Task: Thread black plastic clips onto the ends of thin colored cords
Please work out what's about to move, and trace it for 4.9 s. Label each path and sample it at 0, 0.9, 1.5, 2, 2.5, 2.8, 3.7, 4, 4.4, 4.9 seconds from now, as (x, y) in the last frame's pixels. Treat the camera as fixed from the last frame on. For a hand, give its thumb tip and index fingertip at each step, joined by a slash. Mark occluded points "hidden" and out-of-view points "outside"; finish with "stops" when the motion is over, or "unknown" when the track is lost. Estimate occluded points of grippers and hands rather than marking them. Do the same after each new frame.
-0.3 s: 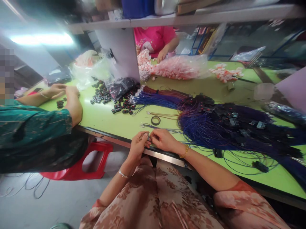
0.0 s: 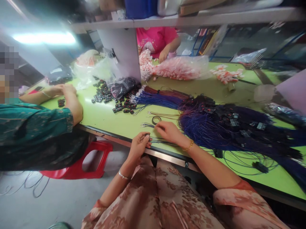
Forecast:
black plastic clip: (149, 138) (148, 136) (151, 137) (151, 135) (153, 136) (150, 134) (152, 134) (152, 134) (152, 135) (152, 132)
thin blue cord: (179, 130) (180, 132) (177, 133) (181, 138) (182, 140) (181, 140) (182, 141) (182, 141) (182, 140) (175, 141)
left hand: (152, 136)/(150, 135) (152, 138)/(151, 134) (152, 134)/(150, 133) (151, 132)/(150, 131) (152, 133)/(150, 132) (150, 131)/(149, 132) (150, 130)/(149, 130) (151, 131)/(150, 131) (152, 132)/(151, 132) (152, 129)/(150, 130)
right hand: (156, 130)/(155, 132) (160, 126)/(160, 127) (152, 129)/(153, 131) (157, 135)/(160, 138) (156, 136)/(158, 139) (154, 135)/(156, 138) (155, 134)/(159, 138) (155, 134)/(160, 139) (155, 135)/(156, 138) (161, 119)/(162, 122)

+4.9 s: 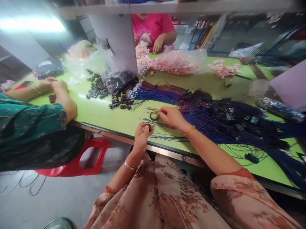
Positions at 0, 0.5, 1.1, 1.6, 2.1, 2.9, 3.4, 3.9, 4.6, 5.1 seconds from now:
black plastic clip: (150, 128) (150, 128) (151, 128) (151, 128) (154, 129) (163, 115) (206, 101) hidden hidden hidden
black plastic clip: hidden hidden hidden hidden hidden hidden hidden (124, 112) (140, 128) (144, 126)
thin brown cord: (171, 113) (166, 110) (173, 113) (179, 126) (181, 129) (189, 120) hidden hidden hidden hidden
thin black cord: hidden hidden hidden hidden hidden hidden hidden (171, 132) (175, 131) (180, 134)
left hand: (150, 125)/(148, 126) (150, 125)/(149, 126) (150, 124)/(149, 125) (150, 124)/(150, 124) (153, 125)/(151, 126) (154, 124)/(152, 124) (136, 116)/(135, 110) (124, 114)/(125, 113) (141, 130)/(140, 124) (145, 128)/(144, 122)
right hand: (159, 115)/(159, 118) (163, 110)/(162, 110) (151, 114)/(151, 116) (157, 126)/(158, 127) (157, 127)/(158, 129) (172, 119)/(169, 112) (206, 105)/(206, 100) (157, 131)/(156, 133) (151, 128)/(151, 128) (151, 127)/(154, 129)

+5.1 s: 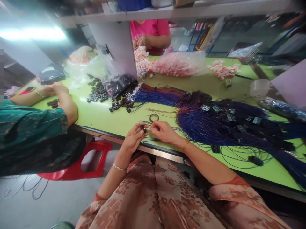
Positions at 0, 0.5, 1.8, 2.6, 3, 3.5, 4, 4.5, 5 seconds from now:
thin black cord: (181, 137) (182, 139) (168, 140) (168, 142) hidden hidden hidden hidden (171, 141)
thin blue cord: hidden hidden (178, 126) (174, 129) (178, 133) (179, 136) (179, 135) (178, 137) (171, 136)
left hand: (145, 131)/(144, 125) (146, 133)/(146, 125) (148, 138)/(147, 130) (147, 133)/(145, 129) (146, 132)/(144, 129) (146, 132)/(145, 128) (148, 132)/(145, 130) stops
right hand: (151, 130)/(154, 132) (151, 131)/(153, 133) (157, 125)/(157, 126) (145, 126)/(145, 128) (151, 131)/(152, 134) (151, 133)/(154, 137) (150, 133)/(151, 135) (150, 133)/(151, 135) (162, 115)/(162, 116)

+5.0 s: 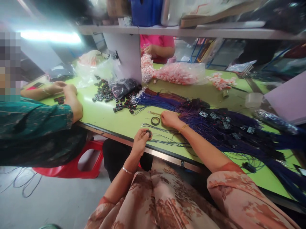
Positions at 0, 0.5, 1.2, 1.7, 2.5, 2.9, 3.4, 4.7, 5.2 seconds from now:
black plastic clip: (149, 133) (150, 132) (153, 132) (153, 132) (210, 113) (213, 116) hidden hidden hidden
black plastic clip: hidden hidden hidden hidden hidden (130, 112) (123, 119) (142, 133) (144, 135)
thin brown cord: (170, 117) (175, 119) (179, 131) (180, 132) hidden hidden hidden hidden hidden
left hand: (150, 133)/(148, 131) (152, 132)/(149, 129) (151, 130)/(149, 128) (154, 131)/(152, 129) (135, 116)/(133, 112) (132, 114)/(131, 111) (128, 120)/(125, 116) (142, 132)/(142, 129) (145, 134)/(142, 132)
right hand: (163, 118)/(163, 119) (153, 118)/(154, 120) (156, 130)/(158, 132) (156, 132)/(157, 133) (205, 114)/(210, 106) (206, 115)/(210, 106) (147, 137)/(147, 138) stops

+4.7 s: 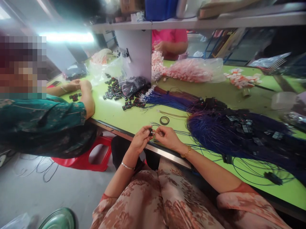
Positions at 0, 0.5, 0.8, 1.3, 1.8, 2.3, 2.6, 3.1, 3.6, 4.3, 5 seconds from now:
black plastic clip: (151, 132) (153, 134) (152, 136) (151, 134) (151, 133) (153, 133) (153, 134) (155, 134) (157, 129) (156, 130) (159, 129)
thin black cord: (183, 142) (185, 145) (184, 145) (171, 142) (172, 143) hidden hidden hidden (179, 143) (178, 144) hidden
thin blue cord: hidden hidden hidden (184, 132) (181, 132) (184, 138) (184, 140) (186, 141) (180, 141) (179, 141) hidden
thin brown cord: hidden hidden hidden hidden hidden hidden hidden hidden (180, 117) (185, 118) (189, 132)
left hand: (151, 131)/(151, 128) (154, 133)/(151, 130) (154, 135)/(151, 132) (153, 134)/(150, 132) (152, 133)/(150, 130) (152, 132)/(152, 129) (153, 132)/(152, 130) (157, 132)/(153, 131) (158, 128)/(155, 127) stops
right hand: (156, 135)/(157, 137) (155, 135)/(157, 138) (155, 137)/(157, 140) (166, 128)/(165, 126) (155, 125)/(155, 127) (158, 134)/(159, 135) (158, 135)/(158, 137) (159, 136)/(159, 138) (173, 115)/(173, 117) (161, 116)/(161, 117) (164, 130)/(164, 130)

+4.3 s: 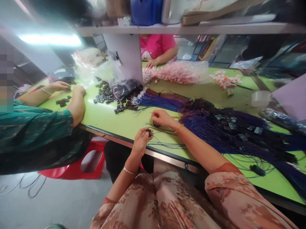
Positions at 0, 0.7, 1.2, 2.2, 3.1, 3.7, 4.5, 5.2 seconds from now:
black plastic clip: (149, 132) (152, 132) (154, 133) (203, 110) hidden hidden hidden hidden
black plastic clip: hidden hidden hidden hidden (121, 121) (143, 131) (148, 133) (147, 135)
thin brown cord: (176, 119) (181, 133) (181, 136) hidden hidden hidden hidden hidden
thin black cord: hidden hidden hidden hidden (173, 141) (178, 142) (182, 144) (181, 144)
left hand: (150, 132)/(148, 130) (151, 131)/(150, 130) (154, 131)/(152, 130) (135, 123)/(133, 117) (121, 124)/(119, 117) (144, 135)/(143, 128) (149, 137)/(147, 131) (150, 138)/(147, 133)
right hand: (154, 118)/(153, 120) (157, 132)/(157, 133) (157, 134)/(157, 135) (202, 114)/(202, 110) (151, 139)/(151, 141) (152, 135)/(152, 135) (153, 137)/(154, 139) (152, 138)/(152, 140)

